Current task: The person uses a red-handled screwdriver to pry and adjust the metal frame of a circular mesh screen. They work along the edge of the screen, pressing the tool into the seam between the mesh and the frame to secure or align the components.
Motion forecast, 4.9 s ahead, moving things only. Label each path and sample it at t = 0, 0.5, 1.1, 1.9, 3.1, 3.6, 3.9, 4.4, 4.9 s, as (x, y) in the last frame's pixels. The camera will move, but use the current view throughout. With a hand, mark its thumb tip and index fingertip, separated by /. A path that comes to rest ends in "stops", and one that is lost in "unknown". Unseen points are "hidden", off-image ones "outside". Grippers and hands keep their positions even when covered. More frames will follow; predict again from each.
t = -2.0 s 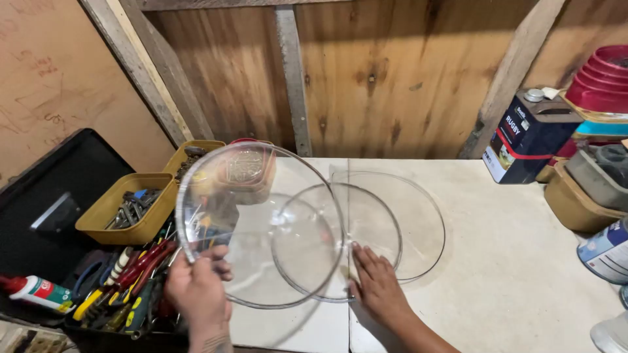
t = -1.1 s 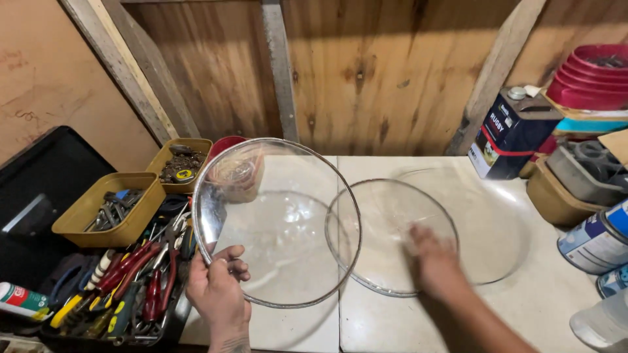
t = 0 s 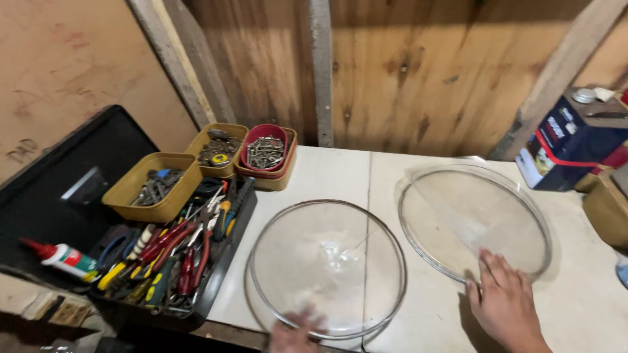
clear round screen with metal rim: (328, 269) (350, 275) (350, 275) (350, 275) (337, 277) (338, 278) (332, 284) stops
red-handled screwdriver: (167, 238) (167, 238) (171, 229) (176, 219) (316, 272) (315, 268) (325, 234) (305, 240) (309, 231)
left hand: (317, 316)/(301, 318) (314, 335)/(330, 347) (177, 236)/(177, 230) (165, 244)/(164, 226) (302, 297)/(306, 288) (311, 292)/(308, 280) (316, 255)/(319, 242) (297, 262)/(298, 247) (300, 252)/(303, 238)
right hand: (470, 284)/(480, 256) (464, 294)/(469, 285) (434, 299)/(434, 293) (422, 307)/(425, 299) (353, 292)/(357, 281) (352, 292)/(350, 269) (350, 297)/(341, 278) (357, 287)/(346, 265) (331, 284)/(332, 257)

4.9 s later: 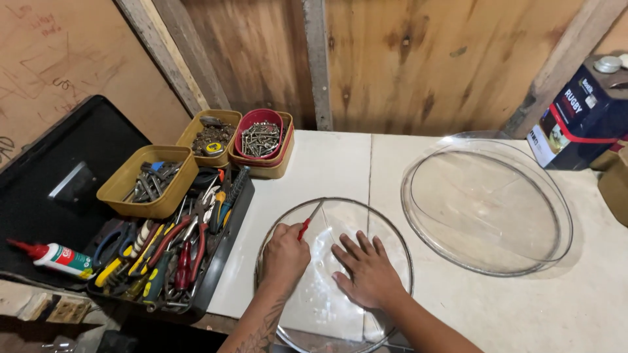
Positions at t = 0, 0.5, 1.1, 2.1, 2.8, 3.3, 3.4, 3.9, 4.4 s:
left hand: (301, 241)/(303, 226) (303, 220)/(299, 217) (305, 228)/(299, 230) (305, 233)/(302, 227) (304, 228)/(300, 230) (308, 226)/(305, 220) (309, 226)/(308, 220) (308, 226)/(308, 218) (303, 223)/(300, 219)

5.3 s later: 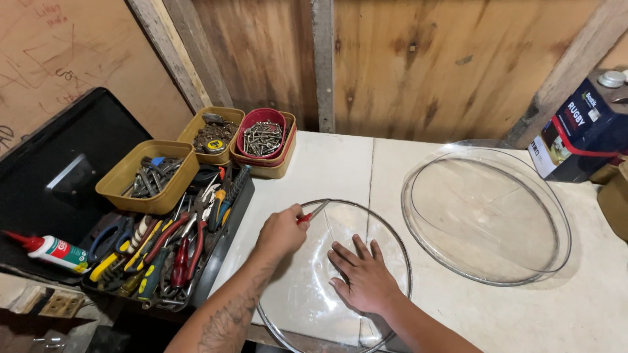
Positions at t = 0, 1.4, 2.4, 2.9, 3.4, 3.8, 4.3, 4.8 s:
red-handled screwdriver: (310, 216) (315, 216) (314, 216) (325, 218) (300, 221) (306, 217) stops
left hand: (305, 223)/(303, 222) (309, 225)/(305, 223) (310, 224)/(304, 227) (328, 220)/(323, 221) (294, 234)/(289, 231) (299, 229)/(299, 221) (305, 234)/(305, 226) (307, 227)/(304, 225)
right hand: (331, 279)/(329, 251) (331, 279)/(330, 251) (330, 279)/(329, 250) (336, 280)/(332, 252) (335, 277)/(330, 236) (320, 269)/(326, 239) (316, 273)/(325, 238) (316, 274)/(325, 238)

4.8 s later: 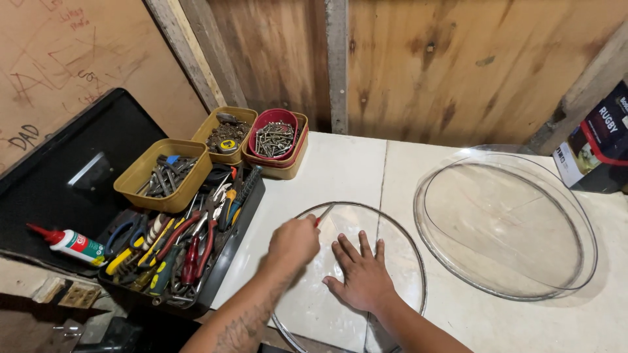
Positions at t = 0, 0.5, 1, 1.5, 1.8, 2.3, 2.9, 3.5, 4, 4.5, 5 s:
red-handled screwdriver: (319, 219) (326, 215) (327, 216) (323, 216) (322, 216) (327, 214) (323, 217) (330, 213) (328, 213) (330, 209) (331, 208)
left hand: (316, 230)/(313, 227) (324, 239)/(321, 231) (323, 239)/(317, 229) (319, 223)/(315, 222) (319, 224)/(316, 224) (319, 235)/(319, 232) (321, 225)/(317, 226) (322, 235)/(322, 229) (319, 232)/(319, 228) (323, 229)/(323, 227) (323, 224)/(325, 218)

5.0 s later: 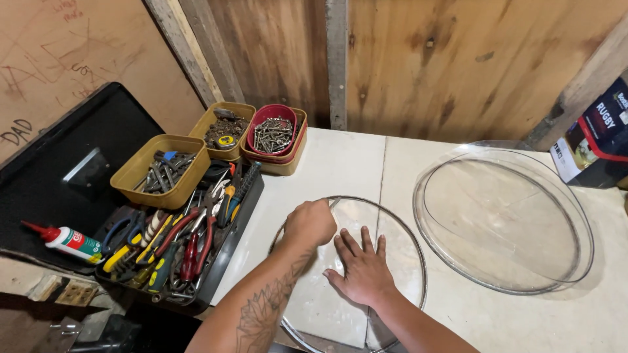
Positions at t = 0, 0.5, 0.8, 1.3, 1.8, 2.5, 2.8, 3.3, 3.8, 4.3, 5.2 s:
clear round screen with metal rim: (347, 277) (348, 276) (348, 277) (348, 277) (349, 276) (350, 275) (349, 275) (348, 275) (349, 275) (348, 278) (355, 295)
red-handled screwdriver: (331, 205) (333, 205) (333, 206) (339, 202) (334, 202) (334, 205) (332, 207) (341, 201) (337, 201) (318, 219) (290, 262)
left hand: (323, 221)/(324, 215) (339, 229)/(328, 213) (328, 225)/(328, 214) (335, 227)/(334, 222) (322, 217)/(326, 210) (321, 219)/(325, 213) (323, 220)/(326, 212) (335, 224)/(335, 217) (325, 217)/(328, 209) (317, 232)/(314, 230) (282, 286)/(281, 265)
right hand: (325, 269)/(336, 235) (325, 270)/(337, 236) (325, 269)/(336, 236) (326, 271)/(337, 241) (326, 269)/(337, 236) (326, 269)/(337, 236) (326, 269)/(337, 236) (325, 268)/(337, 235) (325, 268)/(336, 234) (326, 273)/(334, 239) (334, 305)/(338, 260)

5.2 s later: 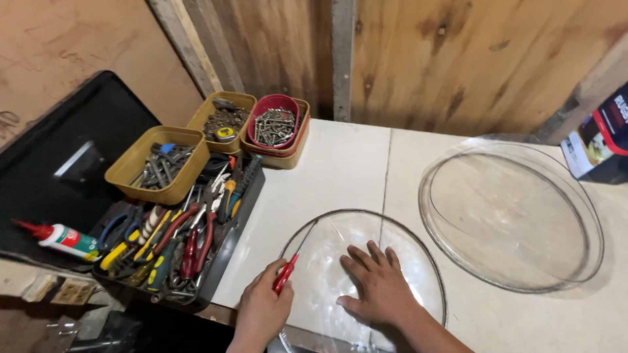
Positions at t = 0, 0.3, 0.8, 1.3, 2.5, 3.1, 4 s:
red-handled screwdriver: (293, 259) (315, 252) (328, 247) (332, 246) (346, 230) (343, 231) (351, 227)
left hand: (286, 284)/(285, 262) (305, 278)/(307, 258) (318, 270)/(323, 251) (324, 270)/(325, 250) (335, 255)/(338, 235) (333, 240)/(334, 240) (332, 252)/(338, 245)
right hand: (338, 303)/(343, 257) (330, 287)/(342, 253) (329, 279)/(338, 246) (330, 278)/(339, 246) (333, 275)/(332, 240) (329, 274)/(336, 243) (330, 275)/(339, 238)

